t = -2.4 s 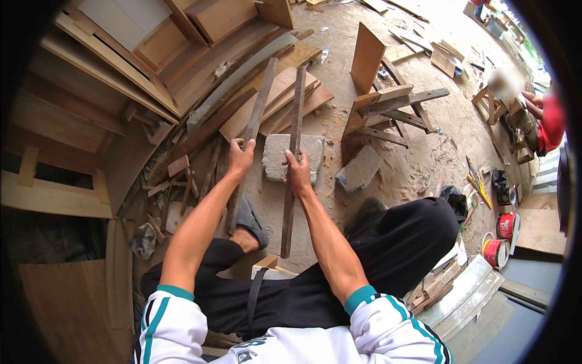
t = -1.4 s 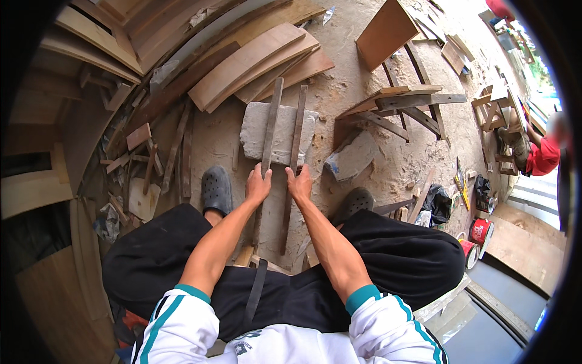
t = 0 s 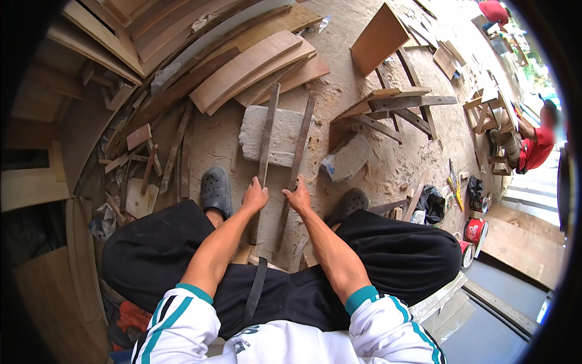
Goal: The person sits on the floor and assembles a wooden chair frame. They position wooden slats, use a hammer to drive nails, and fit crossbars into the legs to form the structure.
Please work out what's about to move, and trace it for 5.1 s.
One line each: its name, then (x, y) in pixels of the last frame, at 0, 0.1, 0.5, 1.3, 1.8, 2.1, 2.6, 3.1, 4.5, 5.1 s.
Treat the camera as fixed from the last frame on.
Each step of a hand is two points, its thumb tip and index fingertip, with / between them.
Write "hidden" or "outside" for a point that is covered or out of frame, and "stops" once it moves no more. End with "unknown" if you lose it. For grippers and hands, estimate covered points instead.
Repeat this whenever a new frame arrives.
short light wooden stick: (149, 169) (149, 169) (149, 169) (149, 169) (149, 169) (149, 169) (148, 148) (212, 126) (300, 188) (425, 92)
left hand: (266, 190)/(253, 178) (266, 192)/(253, 179) (263, 195)/(249, 181) (236, 186)/(239, 194) (199, 171)/(200, 172) (166, 168)/(156, 166) (158, 144)/(153, 142) (186, 99)/(194, 90) (300, 172)/(284, 162) (292, 148)/(291, 152)
right hand: (283, 190)/(297, 178) (281, 190)/(296, 178) (285, 189)/(295, 178) (274, 190)/(288, 173) (248, 184)/(251, 171) (254, 196)/(255, 186) (256, 191)/(258, 182) (267, 158)/(271, 144) (304, 209)/(311, 205) (412, 86)/(412, 104)

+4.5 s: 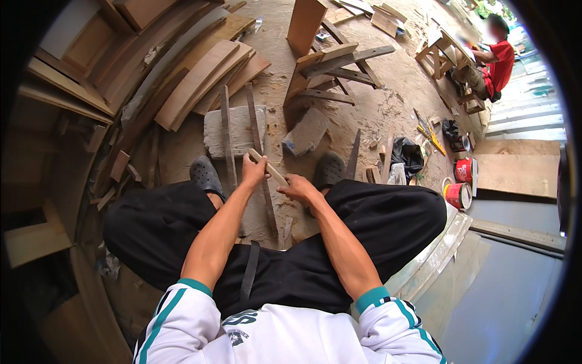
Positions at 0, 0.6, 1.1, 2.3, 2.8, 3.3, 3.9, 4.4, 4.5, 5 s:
short light wooden stick: (269, 169) (353, 46) (385, 89) (296, 28) (284, 38) (285, 53) (283, 137) (307, 130) (302, 132) (322, 144)
small concrete block with blue mark: (306, 132) (306, 132) (306, 132) (306, 132) (306, 132) (306, 132) (306, 132) (310, 132) (309, 133) (343, 145)
left hand: (266, 156)/(252, 153) (253, 136)/(255, 141) (301, 87)/(294, 74) (297, 104)/(293, 102) (293, 107)/(293, 108) (261, 117)/(255, 111) (240, 166)/(223, 164) (239, 163)/(220, 156) (240, 161)/(221, 155) (234, 166)/(220, 162)
right hand: (278, 189)/(286, 185) (341, 47)/(349, 63) (378, 83)/(371, 87) (299, 44)/(303, 37) (288, 53)/(293, 44) (299, 61)/(298, 58) (280, 146)/(285, 145) (310, 141)/(311, 128) (306, 142)/(301, 125) (327, 155)/(325, 140)

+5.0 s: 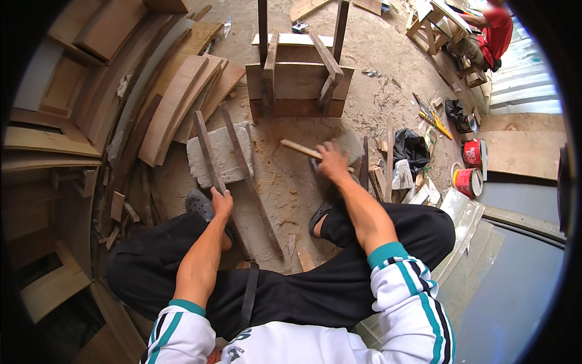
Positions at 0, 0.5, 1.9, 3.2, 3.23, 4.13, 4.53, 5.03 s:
long dark wooden slat: (219, 184) (222, 183) (263, 183) (276, 190) stops
long dark wooden slat: (250, 182) (252, 183) (323, 187) (326, 190) (326, 190) (326, 191) stops
short light wooden stick: (316, 155) (256, 190) (321, 194) (322, 196) (322, 195) (319, 197) (318, 200) (317, 201)
small concrete block with blue mark: (340, 151) (354, 157) stops
left hand: (228, 190)/(214, 186) (230, 187)/(219, 184) (267, 189)/(257, 175) (280, 193)/(271, 191) (280, 192)/(271, 189) (279, 196)/(267, 186) (279, 197)/(267, 184) unknown
right hand: (324, 164)/(320, 147) (259, 199)/(262, 190) (320, 209)/(328, 204) (323, 204)/(331, 200) (323, 204)/(331, 199) (321, 206)/(328, 202) stops

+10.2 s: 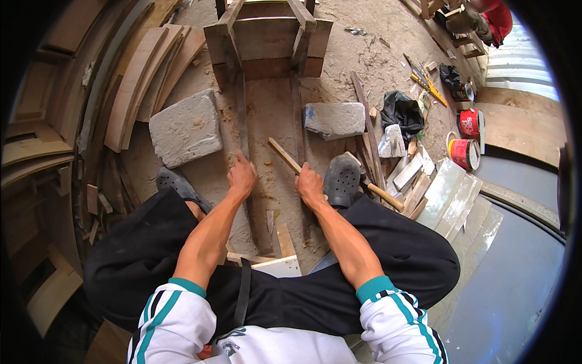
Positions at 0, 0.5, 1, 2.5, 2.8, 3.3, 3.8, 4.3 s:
long dark wooden slat: (246, 162) (245, 160) (244, 161) (266, 159) stops
long dark wooden slat: (301, 162) (299, 160) (301, 160) (305, 158) (298, 149) stops
short light wooden stick: (297, 169) (296, 168) (298, 166) (294, 156) stops
left hand: (252, 164)/(239, 152) (252, 164)/(237, 151) (252, 168)/(239, 156) (279, 114)/(266, 107) (302, 88)/(284, 79) (296, 86)/(286, 77) stops
right hand: (299, 176)/(306, 170) (297, 176)/(305, 170) (300, 173)/(306, 167) (297, 168)/(306, 152) stops

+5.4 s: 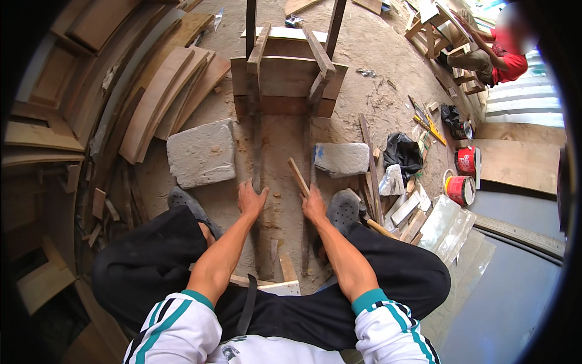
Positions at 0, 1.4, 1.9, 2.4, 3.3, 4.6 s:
short light wooden stick: (304, 187) (284, 166) (287, 129) (283, 126) (285, 127) (279, 140)
left hand: (267, 189)/(249, 178) (259, 157)/(256, 156) (253, 125)/(250, 126) (251, 124)/(251, 125) (248, 127)/(248, 128) (250, 138)/(249, 139)
right hand: (302, 195)/(312, 182) (310, 178)/(316, 169) (315, 136)/(324, 127) (315, 130)/(322, 122) (322, 126)/(327, 122) (313, 142)/(320, 138)

